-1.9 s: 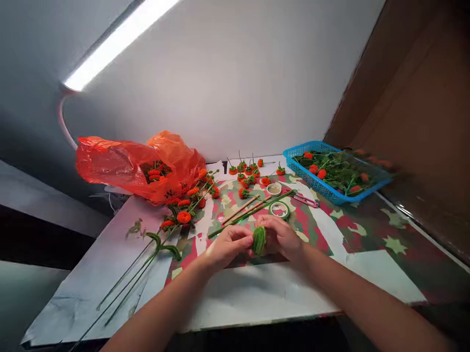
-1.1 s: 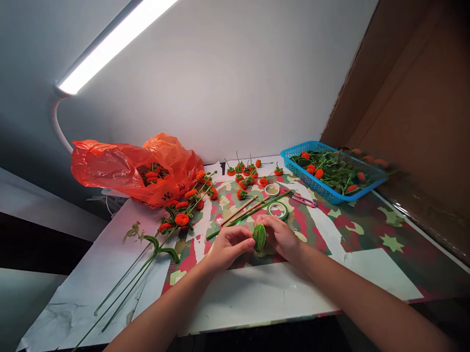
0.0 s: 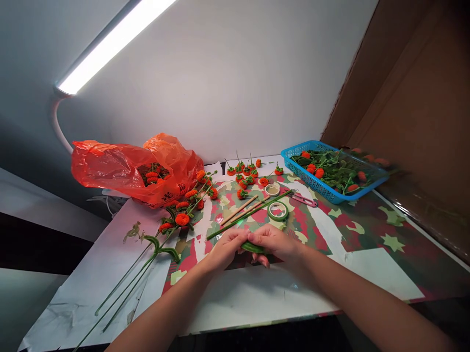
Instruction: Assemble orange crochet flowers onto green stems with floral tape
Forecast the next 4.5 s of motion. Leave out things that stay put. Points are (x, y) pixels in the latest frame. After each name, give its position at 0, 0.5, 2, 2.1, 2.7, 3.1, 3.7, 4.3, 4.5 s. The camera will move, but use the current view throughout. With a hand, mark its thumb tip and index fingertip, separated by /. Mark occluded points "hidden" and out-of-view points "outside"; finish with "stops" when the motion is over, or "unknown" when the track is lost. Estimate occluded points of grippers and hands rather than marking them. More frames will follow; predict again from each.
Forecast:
green pipe-cleaner leaf: (253, 247) (252, 244) (251, 232) (252, 233) (250, 230) (244, 226) (245, 217) stops
left hand: (251, 229)/(251, 251) (247, 226)/(248, 241) (250, 235)/(258, 222) (251, 239)/(261, 224) (251, 239)/(258, 219) (248, 237)/(254, 214) (245, 222)/(243, 221) (250, 226)/(247, 226) (252, 229)/(249, 228)
right hand: (249, 234)/(251, 257) (251, 232)/(249, 255) (245, 238)/(244, 258) (244, 240)/(243, 259) (246, 238)/(235, 246) (247, 230)/(241, 234) (247, 228)/(244, 228) (249, 225)/(249, 225) (249, 227)/(252, 221)

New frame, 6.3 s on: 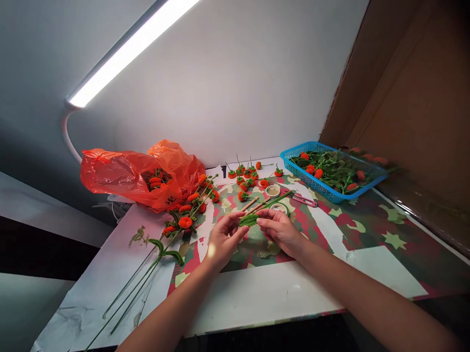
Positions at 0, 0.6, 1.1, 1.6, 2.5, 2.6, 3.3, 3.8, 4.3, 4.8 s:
green pipe-cleaner leaf: (248, 220) (252, 224) (250, 221) (249, 221) (250, 222) (250, 222) (251, 223) (251, 220) (243, 212) (246, 211)
left hand: (248, 226)/(245, 216) (250, 227)/(251, 219) (249, 225)/(247, 217) (248, 225)/(246, 217) (252, 227)/(249, 222) (252, 227)/(249, 222) (252, 227)/(249, 224) (249, 226)/(246, 225) (246, 224)/(244, 219) (237, 226)/(241, 210)
right hand: (256, 220)/(256, 216) (251, 226)/(250, 221) (251, 226)/(250, 219) (252, 225)/(249, 218) (253, 221)/(250, 218) (252, 222)/(250, 218) (252, 223)/(250, 218) (258, 221)/(252, 209) (249, 233)/(247, 224) (255, 220)/(253, 225)

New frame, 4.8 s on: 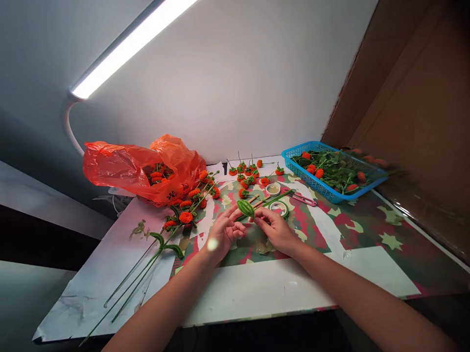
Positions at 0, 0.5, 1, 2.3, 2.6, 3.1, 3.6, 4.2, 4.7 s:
green pipe-cleaner leaf: (246, 208) (245, 217) (244, 220) (248, 224) (250, 227) (245, 220) (245, 225) (246, 228) (249, 229)
left hand: (237, 222)/(241, 207) (240, 216)/(239, 212) (229, 209)/(236, 211) (252, 242)/(250, 230) (256, 245)/(250, 247) (247, 233)/(245, 221) (248, 232)/(245, 225) (246, 232)/(245, 229) (251, 238)/(245, 236)
right hand: (254, 217)/(252, 222) (259, 218)/(262, 226) (254, 225)/(253, 227) (258, 222)/(255, 222) (256, 220)/(255, 221) (249, 231)/(249, 228) (248, 233)/(247, 226) (251, 240)/(249, 230) (252, 239)/(253, 233)

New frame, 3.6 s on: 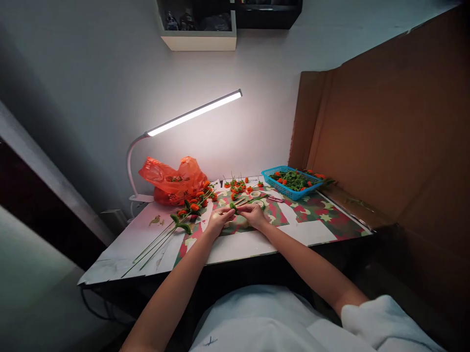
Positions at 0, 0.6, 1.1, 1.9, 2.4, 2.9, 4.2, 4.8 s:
orange flower branch with leaves: (320, 176) (320, 176) (320, 176) (320, 176) (320, 176) (320, 176) (322, 177) (326, 140)
left hand: (235, 210)/(234, 211) (234, 210)/(234, 213) (237, 212)/(234, 216) (228, 204)/(228, 208) (239, 211)/(237, 215) (241, 215)/(236, 219) (234, 210)/(231, 218) (237, 205)/(231, 214)
right hand: (235, 212)/(235, 210) (237, 213)/(237, 211) (238, 213)/(239, 215) (238, 212)/(237, 213) (239, 203)/(243, 208) (239, 202)/(242, 206) (336, 187)/(330, 188) (341, 162)/(338, 164)

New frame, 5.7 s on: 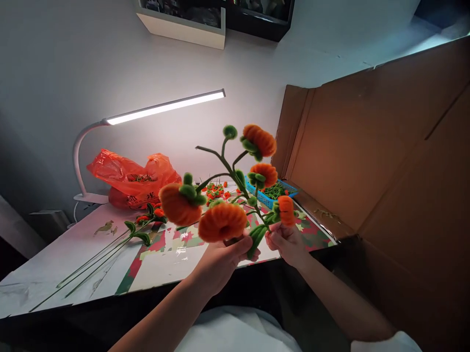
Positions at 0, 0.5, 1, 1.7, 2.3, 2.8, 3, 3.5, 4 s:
green pipe-cleaner leaf: (253, 246) (248, 235) (244, 226) (251, 226) (254, 233) (245, 236) (237, 238) (239, 219) (273, 187)
orange flower branch with leaves: (239, 186) (243, 187) (291, 180) (300, 177) (298, 185) stops
left hand: (252, 238)/(244, 242) (235, 225)/(242, 233) (237, 230)/(247, 236) (253, 243)/(251, 226) (248, 244)/(245, 240) (238, 251)/(237, 243) (236, 254)/(242, 256) (226, 257)/(229, 244) (124, 249)/(124, 249)
right hand: (271, 234)/(268, 235) (277, 239)/(274, 241) (286, 237)/(285, 241) (312, 190)/(312, 195) (310, 188)/(310, 185) (241, 218)/(246, 231) (235, 220)/(245, 231) (239, 204)/(246, 216) (273, 189)/(272, 186)

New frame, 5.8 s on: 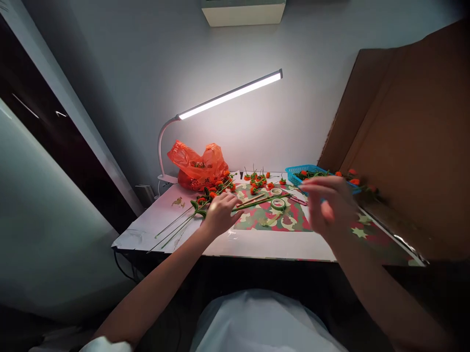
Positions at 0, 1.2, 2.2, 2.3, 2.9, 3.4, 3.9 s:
long green pipe cleaner: (258, 201) (262, 185) (255, 174) (255, 176) (249, 178) (258, 177) (271, 195)
left hand: (244, 209)/(241, 206) (244, 198)/(240, 204) (249, 185)/(252, 191) (251, 185)/(257, 188) (264, 198)/(266, 199) (242, 186)/(246, 194) (248, 204)/(239, 210)
right hand: (311, 199)/(304, 197) (279, 193)/(280, 180) (263, 188)/(260, 198) (256, 187)/(254, 199) (250, 201)/(251, 210) (274, 186)/(274, 193) (297, 195)/(307, 203)

